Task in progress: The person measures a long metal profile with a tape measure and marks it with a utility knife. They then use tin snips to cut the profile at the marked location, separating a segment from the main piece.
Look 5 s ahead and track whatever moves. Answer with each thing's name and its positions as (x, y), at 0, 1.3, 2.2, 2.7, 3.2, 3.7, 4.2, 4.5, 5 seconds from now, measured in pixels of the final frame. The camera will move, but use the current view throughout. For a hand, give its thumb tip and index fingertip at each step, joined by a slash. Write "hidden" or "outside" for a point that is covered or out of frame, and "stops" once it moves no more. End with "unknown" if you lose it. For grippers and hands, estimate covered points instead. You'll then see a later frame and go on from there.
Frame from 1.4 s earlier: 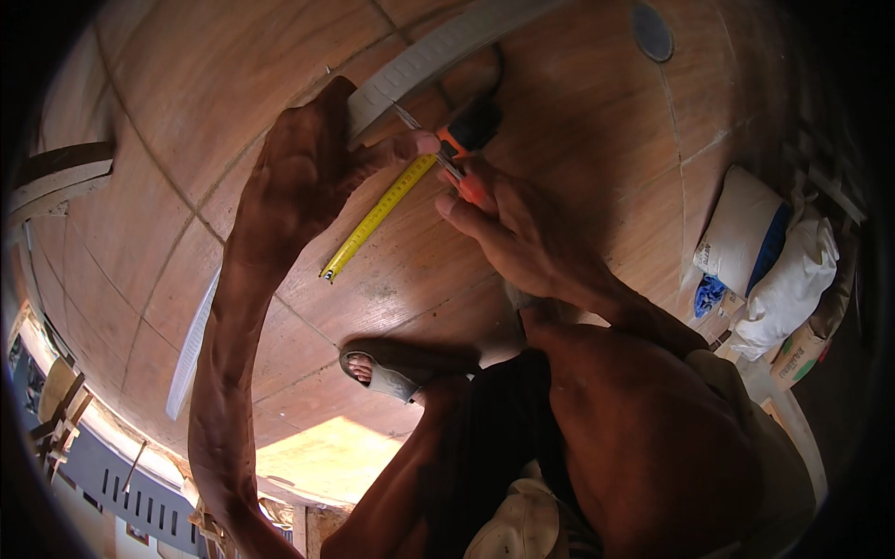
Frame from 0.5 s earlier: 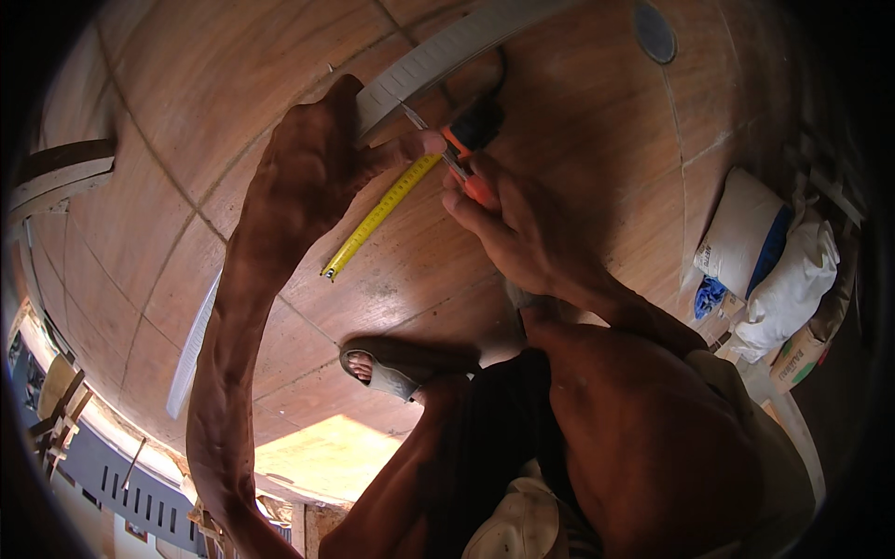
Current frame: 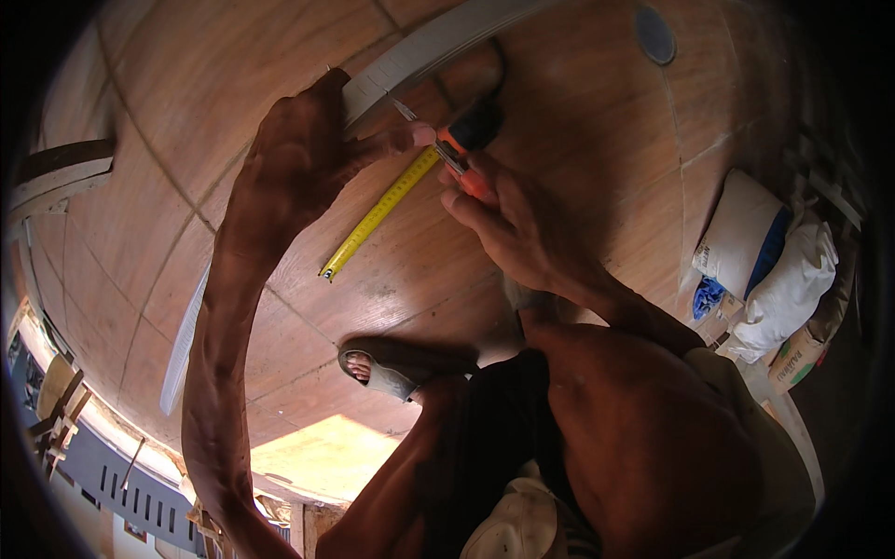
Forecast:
orange-handled tin snips: (453, 161) (453, 172) (455, 179) (454, 163) (459, 168) (482, 211) (451, 166) (460, 174) (462, 178)
left hand: (416, 140)/(349, 112) (432, 157)/(361, 120) (377, 110)/(337, 83) (390, 135)/(344, 125) (390, 134)/(342, 116) (387, 131)/(357, 129) (421, 145)/(369, 127) (421, 141)/(363, 131) (426, 159)/(353, 142)
right hand: (448, 195)/(457, 174) (453, 203)/(458, 183) (440, 208)/(444, 190) (454, 200)/(470, 191) (455, 192)/(466, 184) (466, 229)/(468, 199) (445, 198)/(460, 188) (450, 196)/(462, 187) (459, 214)/(470, 201)

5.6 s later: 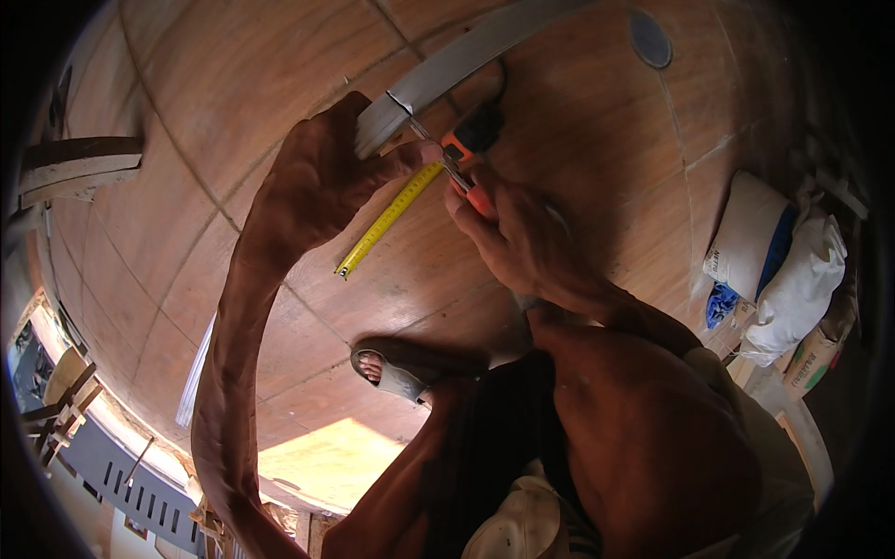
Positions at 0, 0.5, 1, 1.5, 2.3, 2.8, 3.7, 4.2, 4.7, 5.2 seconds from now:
long silver metal profile: (399, 102) (387, 102) (395, 108) (398, 112) (414, 129) (418, 129) (425, 125) (437, 125) (431, 121) (451, 127)
orange-handled tin snips: (460, 177) (467, 177) (456, 181) (464, 184) (494, 199) (497, 199) (495, 199) (504, 200) (534, 226) (514, 197)
left hand: (428, 154)/(378, 144) (436, 158)/(372, 141) (433, 156)/(374, 143) (429, 150)/(379, 144) (414, 140)/(394, 146) (437, 160)/(402, 138) (450, 166)/(397, 118) (441, 160)/(416, 127) (444, 154)/(413, 152) (448, 166)/(421, 158)
right hand: (452, 200)/(459, 190) (465, 205)/(476, 196) (454, 202)/(464, 195) (461, 201)/(474, 195) (500, 225)/(501, 208) (496, 219)/(511, 224) (490, 217)/(509, 221) (496, 204)/(508, 210) (532, 247)/(534, 220) (506, 219)/(521, 225)

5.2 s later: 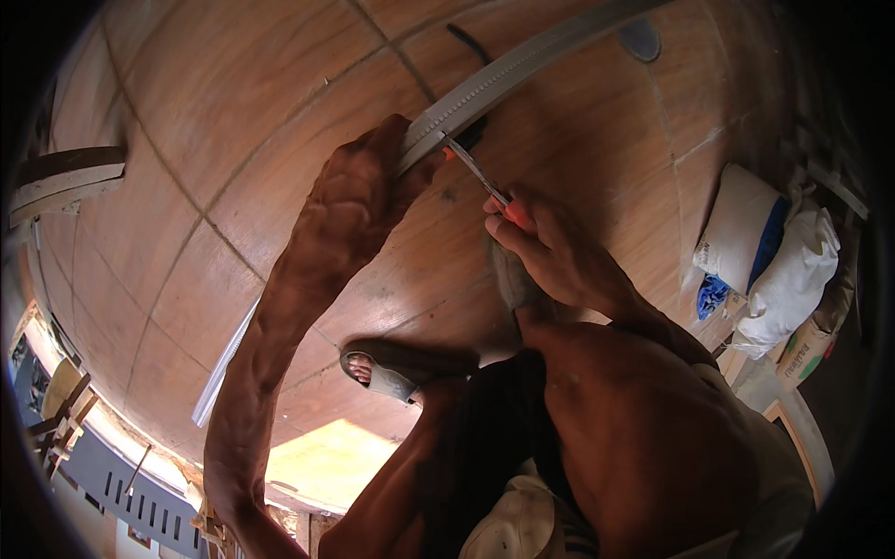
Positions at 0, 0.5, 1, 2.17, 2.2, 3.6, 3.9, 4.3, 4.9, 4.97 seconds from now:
long silver metal profile: (434, 127) (441, 136) (396, 157) outside outside (436, 72) (415, 122) (387, 127) (395, 126) (397, 126)
orange-handled tin snips: (499, 197) (500, 206) (520, 230) outside outside (570, 35) (497, 94) (497, 185) (481, 186) (480, 185)
left hand: (430, 167)/(404, 160) (446, 173)/(419, 149) (385, 194)/(356, 182) (359, 183)/(360, 176) (362, 181)/(362, 174) (305, 235)/(279, 207) (370, 195)/(335, 130) (325, 217)/(319, 155) stops
right hand: (491, 219)/(507, 224) (498, 220)/(509, 220) (511, 233)/(516, 223) outside outside (531, 12)/(543, 23) (415, 114)/(438, 100) (490, 202)/(501, 187) (480, 202)/(500, 198) (479, 200)/(499, 196)

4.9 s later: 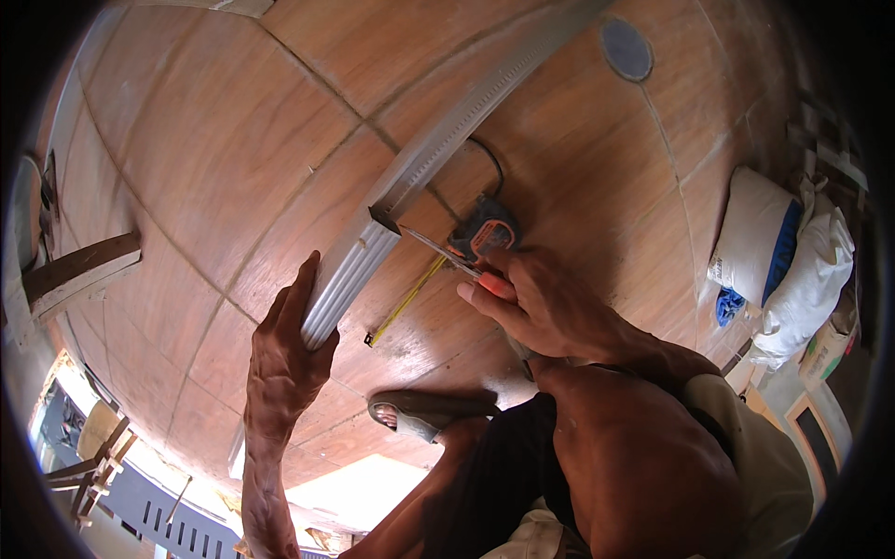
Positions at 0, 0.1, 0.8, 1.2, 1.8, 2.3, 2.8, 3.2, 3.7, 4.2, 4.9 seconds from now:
long silver metal profile: (380, 217) (382, 217) (387, 218) (397, 215) (402, 210) (358, 181) (343, 222) (359, 218) (381, 235) (395, 218) (399, 201)
orange-handled tin snips: (470, 270) (469, 269) (470, 268) (478, 264) (486, 257) (501, 243) (463, 233) (471, 239) (490, 253) (473, 252) (467, 242)
left hand: (328, 319)/(314, 257) (328, 319)/(314, 254) (328, 329)/(310, 254) (346, 318)/(314, 253) (351, 322)/(332, 255) (332, 257)/(306, 221) (356, 225)/(324, 190) (372, 221)/(343, 200) (391, 244)/(395, 258) (411, 241)/(382, 243) (401, 255)/(382, 224)
right hand: (469, 291)/(491, 274) (467, 289)/(490, 273) (465, 286)/(487, 271) (475, 282)/(491, 271) (490, 268)/(496, 257) (490, 271)/(501, 252) (451, 260)/(467, 249) (457, 265)/(486, 258) (476, 281)/(486, 253) (469, 275)/(487, 258) (461, 267)/(484, 255)

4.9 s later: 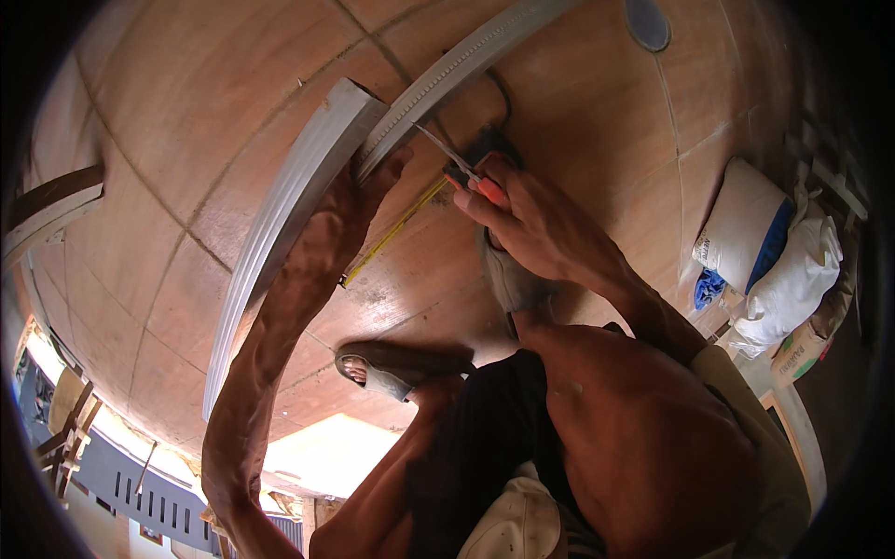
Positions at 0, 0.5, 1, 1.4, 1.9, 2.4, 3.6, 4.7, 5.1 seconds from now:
long silver metal profile: (394, 123) (391, 113) (383, 124) (389, 119) (400, 128) (397, 124) (396, 99) (421, 105) (383, 94)
orange-handled tin snips: (468, 172) (468, 168) (457, 176) (456, 173) (464, 184) (468, 188) (467, 166) (489, 182) (497, 246)
left hand: (389, 183)/(372, 146) (397, 173)/(375, 137) (409, 176)/(385, 138) (410, 174)/(387, 135) (406, 176)/(382, 134) (413, 178)/(386, 143) (417, 170)/(379, 152) (423, 162)/(388, 155) (385, 155)/(369, 114)
right hand: (462, 195)/(483, 190) (464, 194)/(482, 187) (450, 212)/(476, 200) (451, 210)/(475, 197) (463, 207)/(477, 197) (464, 211)/(473, 197) (467, 193)/(470, 184) (477, 203)/(475, 173) (500, 251)/(488, 218)

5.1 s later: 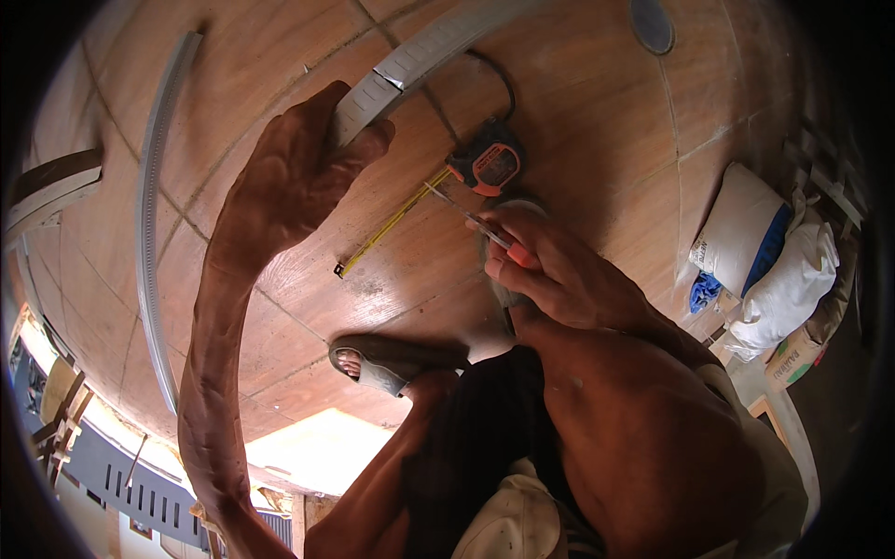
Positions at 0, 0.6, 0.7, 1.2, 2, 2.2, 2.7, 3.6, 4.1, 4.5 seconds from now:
long silver metal profile: (387, 81) (375, 90) (378, 89) (382, 91) (393, 73) (332, 41) outside outside (303, 63) (361, 119)
orange-handled tin snips: (496, 238) (460, 166) (461, 168) (464, 169) (466, 181) (487, 174) (421, 101) (399, 130) (418, 150) (423, 164)
left hand: (389, 140)/(372, 102) (429, 144)/(378, 116) (429, 142)/(383, 111) (417, 152)/(367, 122) (402, 120)/(347, 124) (357, 90)/(282, 102) outside/(227, 50) (334, 91)/(239, 119) (336, 183)/(277, 134) (370, 209)/(321, 177)
right hand: (499, 242)/(487, 209) (463, 196)/(471, 178) (460, 196)/(470, 178) (463, 187)/(475, 186) (448, 199)/(451, 169) (466, 202)/(460, 160) (414, 146)/(429, 133) (389, 154)/(413, 144) (404, 185)/(399, 114) (414, 194)/(417, 162)

